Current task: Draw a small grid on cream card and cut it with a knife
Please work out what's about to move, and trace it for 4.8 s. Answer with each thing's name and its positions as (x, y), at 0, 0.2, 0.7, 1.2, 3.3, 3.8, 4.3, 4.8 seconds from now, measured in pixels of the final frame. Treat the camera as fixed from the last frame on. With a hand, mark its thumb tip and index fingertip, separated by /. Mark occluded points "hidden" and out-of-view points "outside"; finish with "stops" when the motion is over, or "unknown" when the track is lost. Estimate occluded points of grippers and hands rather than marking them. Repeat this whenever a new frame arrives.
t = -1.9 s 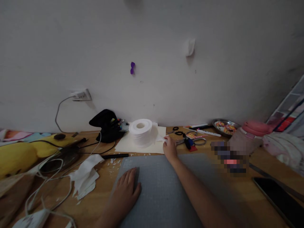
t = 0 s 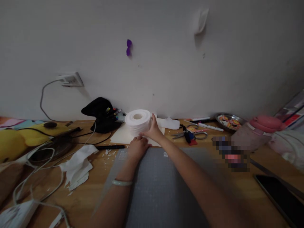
white toilet paper roll: (138, 122) (138, 123) (137, 122) (147, 115) hidden (153, 123) (156, 123) (156, 123)
cream card sheet: (133, 136) (133, 136) (135, 136) (138, 133) (161, 133) (170, 205) (153, 213) (169, 206)
left hand: (150, 146)/(148, 143) (150, 145)/(148, 144) (150, 144)/(150, 143) (150, 141)/(152, 142) (133, 150)/(131, 155) outside outside (193, 212)/(188, 186)
right hand: (139, 135)/(151, 114) (137, 133)/(151, 111) (134, 130)/(140, 118) (143, 117)/(152, 112) unknown

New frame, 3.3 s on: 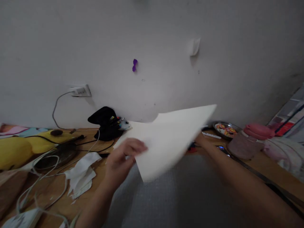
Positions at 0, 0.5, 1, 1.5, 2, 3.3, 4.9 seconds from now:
cream card sheet: (164, 139) (172, 213) (159, 222) (173, 212) (174, 208) (172, 213) (173, 204)
left hand: (141, 154)/(139, 159) outside outside (195, 218)/(190, 193) (179, 203)/(174, 177) (158, 175)/(154, 167) (155, 172)/(153, 162)

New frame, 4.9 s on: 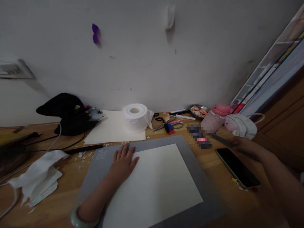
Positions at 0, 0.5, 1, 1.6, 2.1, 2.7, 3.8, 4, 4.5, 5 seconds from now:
steel ruler: hidden (168, 187) (150, 192) (155, 183) (154, 179) (149, 169) (157, 188) (155, 191) (173, 179) (163, 178)
black pen: (182, 113) (182, 113) (182, 113) (182, 113) (182, 113) (179, 112) (185, 144) (187, 142) (189, 140) (190, 145)
left hand: (135, 157)/(133, 148) (136, 154)/(139, 150) (148, 177)/(147, 156) (154, 177)/(151, 154) (154, 177)/(151, 155) (151, 179)/(151, 154) (155, 175)/(152, 157) (163, 190)/(156, 156) (176, 157)/(167, 143) (169, 163)/(163, 148)

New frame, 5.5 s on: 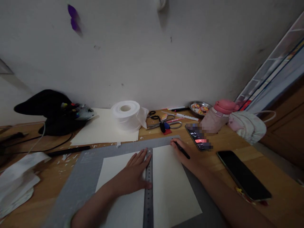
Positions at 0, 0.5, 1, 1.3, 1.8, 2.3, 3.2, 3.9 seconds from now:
steel ruler: (149, 189) (170, 182) (170, 182) (175, 183) (174, 190) (168, 182) (158, 156) (162, 183)
black pen: (181, 149) (179, 150) (175, 152) (175, 154) (179, 148) (183, 141) (186, 144) (178, 150)
left hand: (150, 186)/(152, 155) (164, 163)/(161, 147) (155, 158)/(157, 144) (159, 157)/(162, 144) (158, 159)/(156, 157) (149, 169)/(147, 162) (164, 154)/(159, 160) (164, 176)/(152, 186)
right hand: (174, 144)/(170, 143) (174, 145)/(169, 143) (168, 149)/(164, 147) (166, 152)/(162, 151) (170, 143)/(167, 147) (177, 137)/(173, 142) (178, 137)/(172, 141) (169, 145)/(166, 148)

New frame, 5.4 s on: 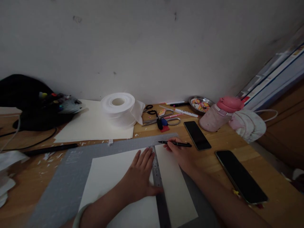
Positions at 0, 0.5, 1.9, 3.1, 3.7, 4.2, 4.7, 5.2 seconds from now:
left hand: (163, 194)/(154, 155) (164, 193)/(154, 156) (165, 193)/(159, 154) (163, 192)/(159, 154) (162, 191)/(159, 154) (163, 192)/(158, 162) stops
right hand: (168, 142)/(168, 143) (166, 144)/(165, 145) (173, 137)/(173, 141) (169, 141)/(170, 145) stops

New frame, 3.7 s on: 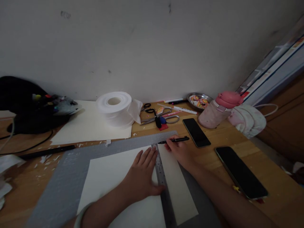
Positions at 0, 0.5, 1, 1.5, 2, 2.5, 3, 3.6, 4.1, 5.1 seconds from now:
black pen: (174, 141) (174, 140) (174, 140) (174, 140) (174, 141) (174, 141) (173, 142) (172, 147) (173, 149) (174, 149)
left hand: (162, 190)/(158, 152) (162, 190)/(157, 160) (162, 189)/(156, 162) (163, 189)/(157, 161) (163, 190)/(157, 161) (163, 190)/(157, 161) (164, 190)/(158, 160) stops
right hand: (166, 139)/(168, 142) (166, 139)/(168, 142) (166, 139)/(168, 143) (166, 140)/(167, 143) (166, 140)/(167, 143) (166, 140)/(166, 143) (166, 141)/(166, 143) (166, 145)/(165, 148) (167, 147)/(166, 152) (168, 148)/(169, 154)

